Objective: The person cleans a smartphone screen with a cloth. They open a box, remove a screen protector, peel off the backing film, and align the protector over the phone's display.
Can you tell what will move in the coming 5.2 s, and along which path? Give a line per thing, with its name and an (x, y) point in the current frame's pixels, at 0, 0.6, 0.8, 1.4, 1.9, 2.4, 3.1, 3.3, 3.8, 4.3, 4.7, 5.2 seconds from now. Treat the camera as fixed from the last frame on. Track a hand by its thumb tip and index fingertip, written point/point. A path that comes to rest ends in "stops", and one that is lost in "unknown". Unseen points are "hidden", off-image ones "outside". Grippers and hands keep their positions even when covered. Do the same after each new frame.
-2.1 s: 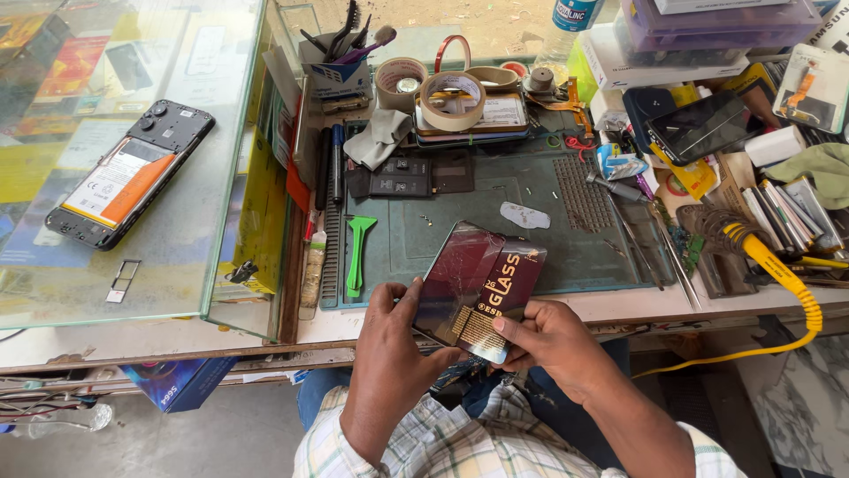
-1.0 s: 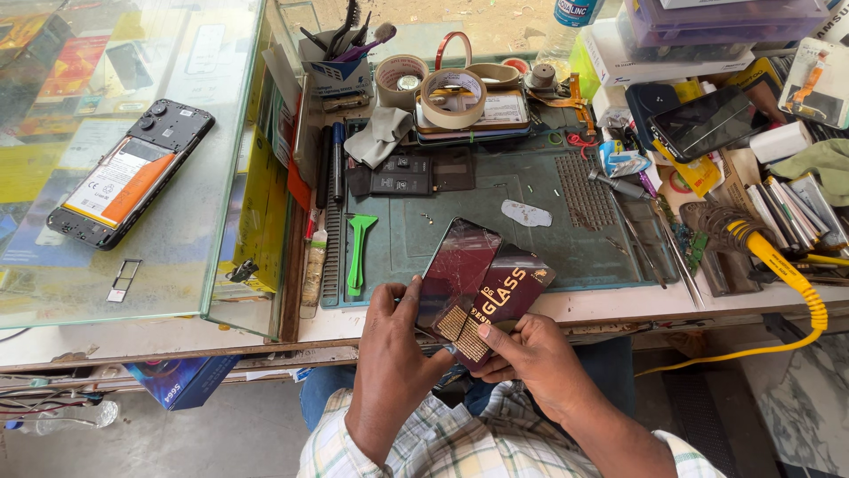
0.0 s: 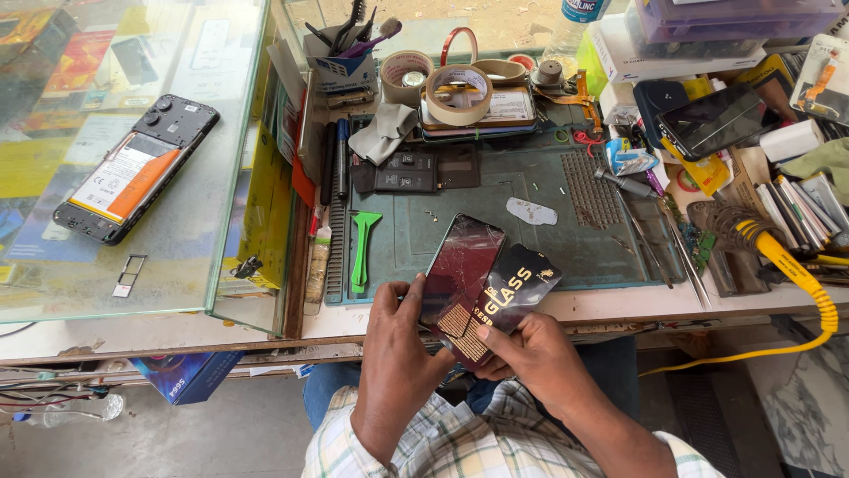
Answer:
dark film printed with gold GLASS lettering: (497, 304) (491, 291) (489, 293) (486, 280) (484, 280) (478, 276) (474, 283) (474, 286) (472, 284) (468, 278) stops
right hand: (482, 328)/(474, 339) (499, 294)/(500, 308) (498, 292)/(498, 306) (502, 295)/(501, 301) (508, 313)/(513, 262) (502, 304)/(504, 249) (491, 319)/(509, 252) (488, 322)/(513, 257) (484, 322)/(512, 249) (485, 315)/(505, 241) (480, 315)/(501, 238) (477, 316)/(506, 243)

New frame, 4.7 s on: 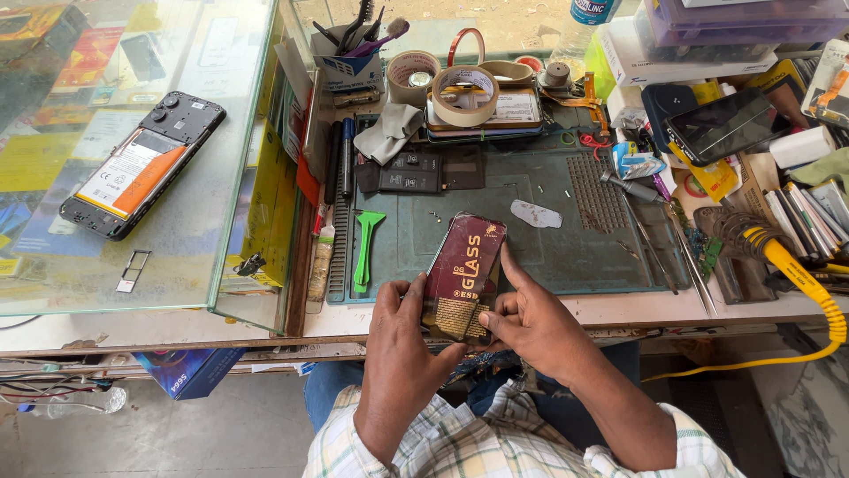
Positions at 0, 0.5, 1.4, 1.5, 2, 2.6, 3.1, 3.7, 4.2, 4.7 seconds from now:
dark film printed with gold GLASS lettering: (470, 279) (468, 280) (466, 278) (465, 280) (463, 281) (460, 282) (459, 282) (458, 285) (592, 236) (593, 236)
cracked clear screen protector: (460, 275) (461, 274) (461, 276) (462, 276) (461, 278) (462, 280) (461, 280) (459, 285) (591, 242) (593, 241)
left hand: (459, 347)/(419, 274) (458, 348)/(418, 275) (459, 348)/(418, 274) (458, 348)/(418, 276) (456, 348)/(420, 275) (460, 344)/(420, 276) (450, 348)/(419, 278) (472, 349)/(410, 264) (464, 341)/(395, 256) (448, 325)/(371, 256)
right hand: (482, 316)/(504, 239) (479, 316)/(509, 244) (479, 314)/(513, 235) (478, 314)/(519, 235) (472, 316)/(504, 224) (466, 316)/(497, 228) (464, 317)/(493, 234) (464, 318)/(497, 223) (597, 269)/(660, 195) (604, 270)/(652, 205)

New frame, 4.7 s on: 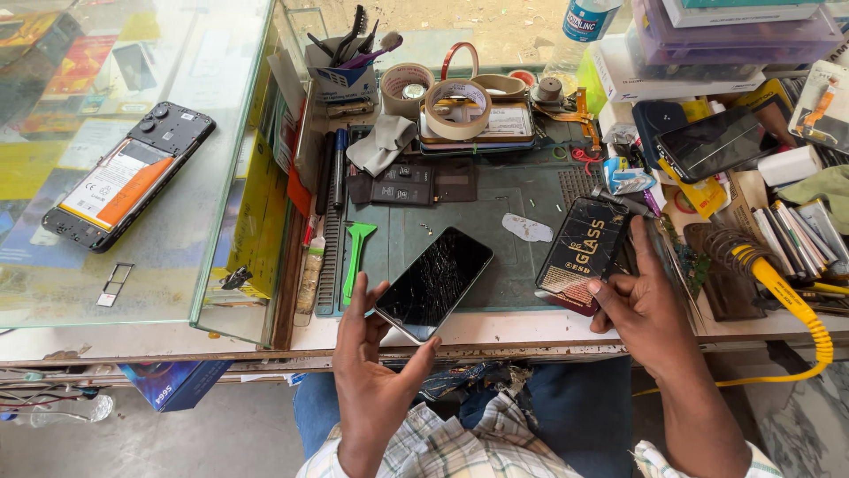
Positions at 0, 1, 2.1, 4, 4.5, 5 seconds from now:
smartphone with cracked black screen: (434, 284) (424, 290) (412, 299) (409, 287) (397, 281) (404, 285)
dark film printed with gold GLASS lettering: (582, 252) (616, 220) (457, 252) (551, 238) stops
cracked clear screen protector: (582, 258) (595, 222) (440, 255) (533, 241) stops
light green cleaning cloth: (819, 187) (819, 187) (819, 187) hidden (642, 247) (387, 211)
left hand: (433, 341)/(357, 270) (401, 336)/(361, 261) (399, 350)/(358, 275) (338, 225)/(402, 200) (329, 227)/(387, 199) (340, 229)/(398, 213)
right hand: (593, 287)/(641, 223) (631, 238)/(624, 217) (474, 272)/(479, 260) unknown

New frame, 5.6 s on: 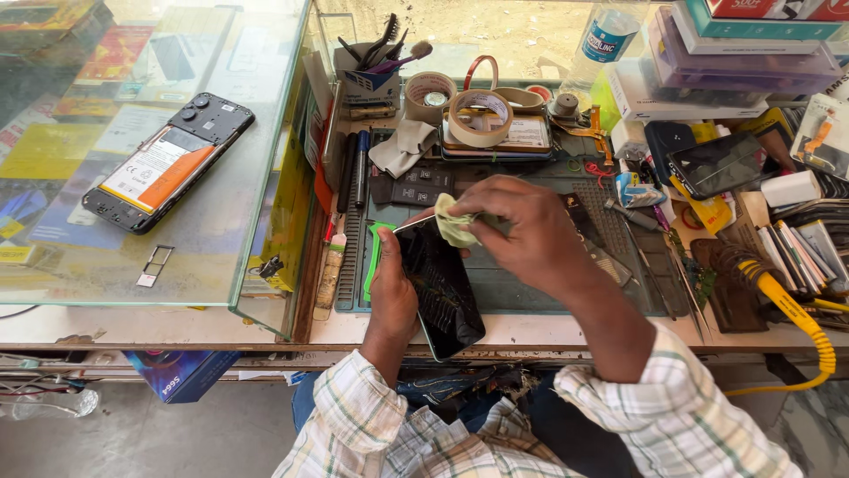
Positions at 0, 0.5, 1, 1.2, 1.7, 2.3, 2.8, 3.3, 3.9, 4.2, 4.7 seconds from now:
light green cleaning cloth: (455, 222) (444, 227) (429, 229) (408, 264) (419, 268) (431, 295) (474, 363) (489, 372) (498, 322) (482, 336) (491, 326)
left hand: (378, 229)/(438, 210) (363, 234)/(430, 206) (347, 250)/(425, 209) (346, 253)/(430, 212) (343, 260)/(426, 215) (334, 261)/(424, 213) (346, 248)/(420, 209) (356, 244)/(417, 211) (352, 245)/(413, 213) (354, 244)/(414, 211) (359, 243)/(416, 212)
right hand: (471, 232)/(454, 212) (459, 243)/(434, 212) (440, 241)/(418, 226) (429, 278)/(408, 267) (425, 272)/(400, 260) (441, 291)/(415, 285) (501, 373)/(477, 373) (517, 386)/(493, 379) (525, 332)/(499, 316) (494, 359)/(477, 346) (498, 355)/(482, 338)

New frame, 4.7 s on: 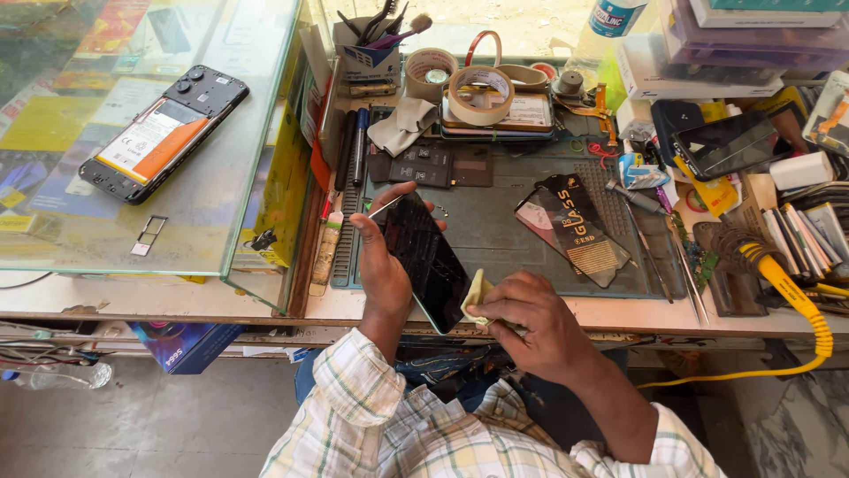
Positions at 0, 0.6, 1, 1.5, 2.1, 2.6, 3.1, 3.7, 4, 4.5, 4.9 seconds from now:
smartphone with cracked black screen: (422, 262) (422, 260) (417, 262) (419, 270) (436, 297) (454, 296) (454, 298) (471, 285) (467, 275) (450, 268) (451, 266)
light green cleaning cloth: (479, 297) (489, 286) (474, 309) (576, 309) (519, 364) (532, 358) (533, 359) (554, 336) (556, 293) (529, 253) (541, 238)
left hand: (349, 217)/(407, 187) (348, 218)/(407, 188) (344, 217)/(402, 187) (326, 224)/(391, 187) (346, 245)/(413, 205) (354, 246)/(447, 210) (357, 249)/(454, 216) (376, 258)/(417, 228) (428, 317)/(399, 227) (410, 307)/(385, 233) (413, 308)/(389, 238)
right hand: (490, 329)/(474, 313) (483, 298)/(485, 285) (475, 322)/(472, 312) (585, 288)/(581, 278) (499, 361)/(486, 340) (526, 339)/(509, 323) (529, 339)/(510, 324) (549, 314)/(530, 301) (545, 275)/(534, 279) (508, 249)/(509, 250) (544, 229)/(527, 207)

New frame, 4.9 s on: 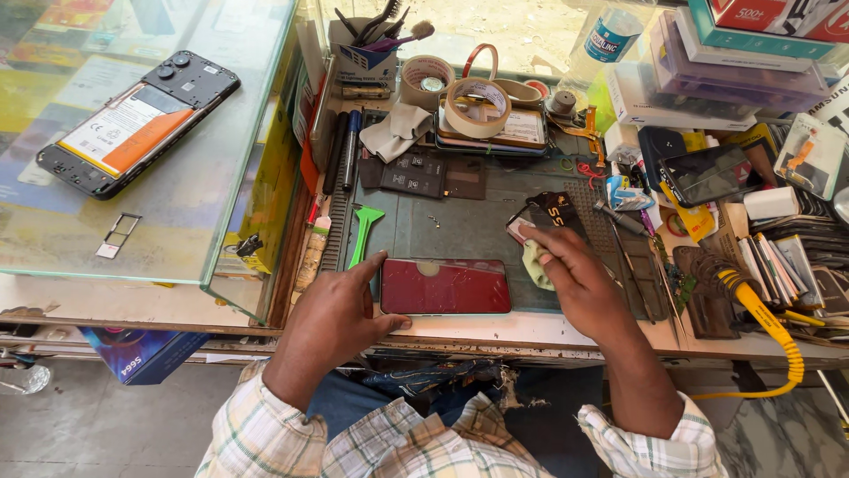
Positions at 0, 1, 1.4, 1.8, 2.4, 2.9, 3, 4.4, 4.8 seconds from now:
smartphone with cracked black screen: (444, 285) (442, 285) (440, 285) (439, 281) (441, 284) (437, 286) (436, 287) (428, 296) (425, 300)
light green cleaning cloth: (537, 263) (502, 271) (516, 276) (497, 273) (506, 261) (505, 285) (519, 333) (379, 272) (377, 290)
right hand: (541, 255)/(525, 231) (494, 270)/(494, 259) (509, 275)/(501, 263) (506, 273)/(492, 263) (499, 255)/(497, 242) (503, 299)/(495, 274) (512, 328)/(498, 317) (387, 264)/(380, 267) (389, 277)/(376, 287)

